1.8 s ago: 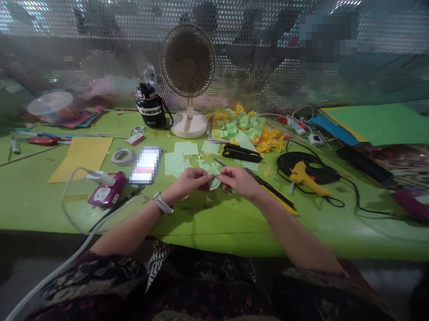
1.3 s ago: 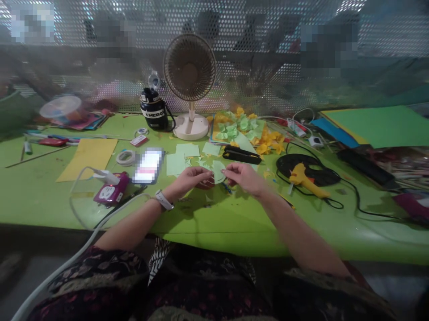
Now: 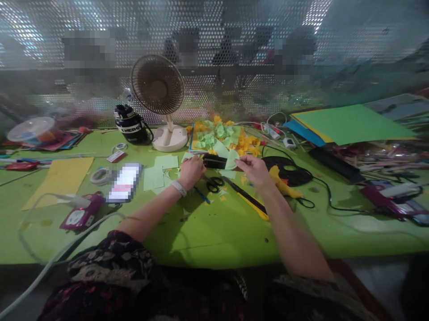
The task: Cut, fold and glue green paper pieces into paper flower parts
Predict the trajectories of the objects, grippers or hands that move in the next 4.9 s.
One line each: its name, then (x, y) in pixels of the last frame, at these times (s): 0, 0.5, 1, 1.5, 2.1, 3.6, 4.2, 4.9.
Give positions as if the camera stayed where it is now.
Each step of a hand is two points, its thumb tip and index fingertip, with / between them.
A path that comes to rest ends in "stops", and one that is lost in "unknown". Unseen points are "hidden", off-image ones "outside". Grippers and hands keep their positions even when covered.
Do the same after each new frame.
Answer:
folded light green paper piece: (232, 160) (243, 152) (237, 154) (249, 150) (235, 171) (213, 229) (198, 198) (198, 200)
black stapler: (214, 161) (220, 162) (231, 162) (244, 168) (208, 193) (172, 218) stops
left hand: (201, 166)/(200, 168) (202, 165)/(201, 164) (220, 159)/(219, 162) (246, 161)/(242, 161) (209, 187)/(208, 177) (210, 231)/(210, 218) (198, 202)/(193, 196) (197, 203)/(195, 200)
right hand: (233, 160)/(237, 164) (243, 153)/(246, 157) (238, 156)/(242, 159) (252, 152)/(252, 154) (235, 170)/(231, 169) (211, 232)/(217, 226) (196, 205)/(206, 202) (196, 206)/(207, 203)

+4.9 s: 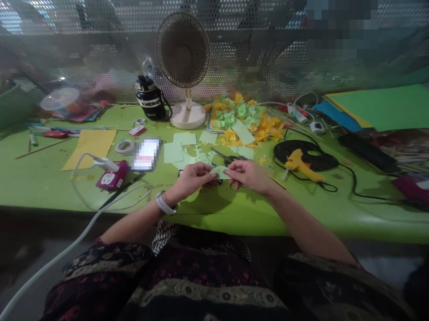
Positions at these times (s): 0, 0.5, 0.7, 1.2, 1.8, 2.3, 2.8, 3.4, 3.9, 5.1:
folded light green paper piece: (220, 172) (220, 172) (220, 172) (221, 172) (218, 184) stops
left hand: (219, 175)/(215, 173) (218, 175)/(216, 173) (218, 174)/(216, 173) (220, 176)/(216, 175) (207, 174)/(205, 164) (205, 181)/(206, 172) (220, 155)/(217, 162) (220, 158)/(220, 155) stops
right hand: (219, 176)/(228, 176) (218, 174)/(227, 176) (218, 173)/(227, 176) (219, 174)/(227, 175) (220, 185)/(226, 186) (221, 182)/(226, 182) (222, 180)/(223, 180) stops

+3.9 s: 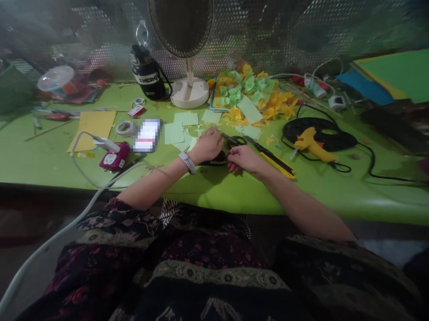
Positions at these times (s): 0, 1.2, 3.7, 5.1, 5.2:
folded light green paper piece: (221, 162) (220, 163) hidden (217, 136) (217, 137)
left hand: (222, 139)/(222, 135) (221, 138)/(222, 137) (233, 138)/(235, 128) (217, 133)/(217, 140) (216, 134)/(215, 141)
right hand: (223, 161)/(229, 161) (226, 159)/(228, 161) (208, 118)/(202, 119) (222, 137)/(225, 146) (222, 138)/(224, 147)

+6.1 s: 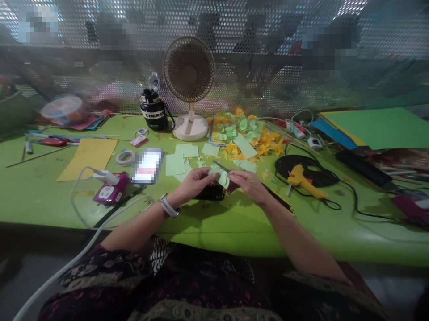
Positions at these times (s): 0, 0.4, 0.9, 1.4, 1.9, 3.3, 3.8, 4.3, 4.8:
left hand: (220, 174)/(215, 181) (220, 175)/(215, 181) (220, 175)/(215, 182) (221, 177)/(217, 183) (223, 195)/(225, 188) (217, 176)/(219, 180) (216, 180)/(220, 163) (211, 178)/(222, 169) (213, 177)/(219, 171)
right hand: (225, 175)/(225, 184) (224, 178)/(225, 185) (224, 178)/(224, 186) (222, 186)/(225, 184) (225, 186)/(220, 178) (226, 182)/(227, 186) (220, 181)/(221, 190) (225, 178)/(226, 184) (222, 180)/(225, 185)

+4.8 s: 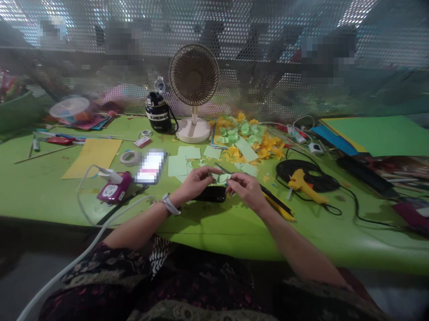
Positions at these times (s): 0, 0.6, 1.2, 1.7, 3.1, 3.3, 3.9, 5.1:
right hand: (224, 182)/(227, 187) (224, 182)/(226, 188) (224, 183)/(226, 188) (225, 183)/(226, 188) (226, 184)/(223, 180) (226, 184)/(223, 180) (226, 184)/(223, 180) (227, 179)/(222, 176)

